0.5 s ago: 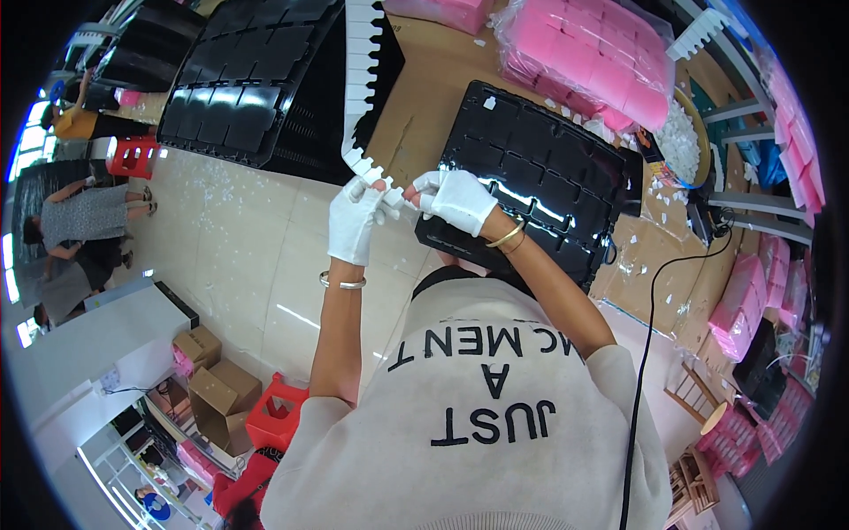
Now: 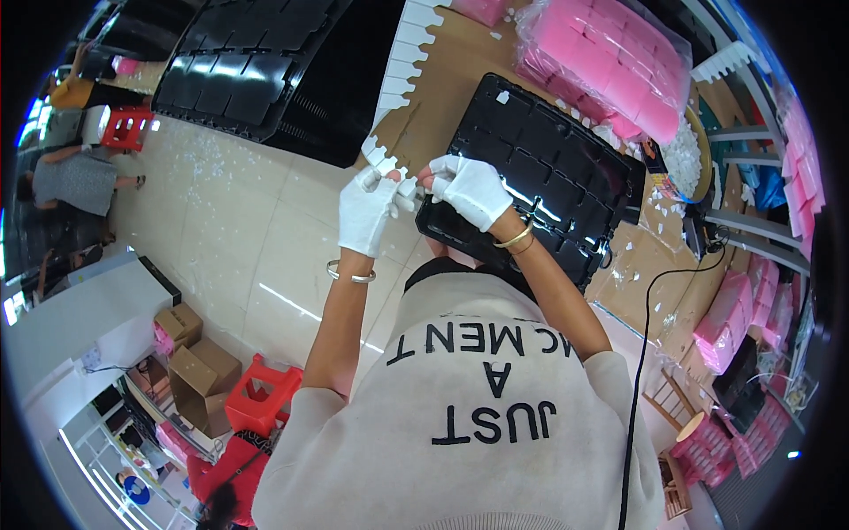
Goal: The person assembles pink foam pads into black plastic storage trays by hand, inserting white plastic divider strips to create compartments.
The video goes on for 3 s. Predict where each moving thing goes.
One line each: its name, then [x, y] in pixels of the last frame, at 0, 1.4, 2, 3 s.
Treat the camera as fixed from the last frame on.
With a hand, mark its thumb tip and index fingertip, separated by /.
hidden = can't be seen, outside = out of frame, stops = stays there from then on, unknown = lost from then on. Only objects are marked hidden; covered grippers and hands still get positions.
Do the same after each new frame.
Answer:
long white notched divider strip: [399, 73] [528, 130] [547, 119] [438, 96]
left hand: [399, 174]/[399, 166] [398, 221]/[392, 220] [424, 211]/[422, 209] [439, 224]/[437, 220]
right hand: [425, 183]/[425, 177] [461, 210]/[468, 208] [470, 202]/[474, 203] [474, 238]/[473, 228]

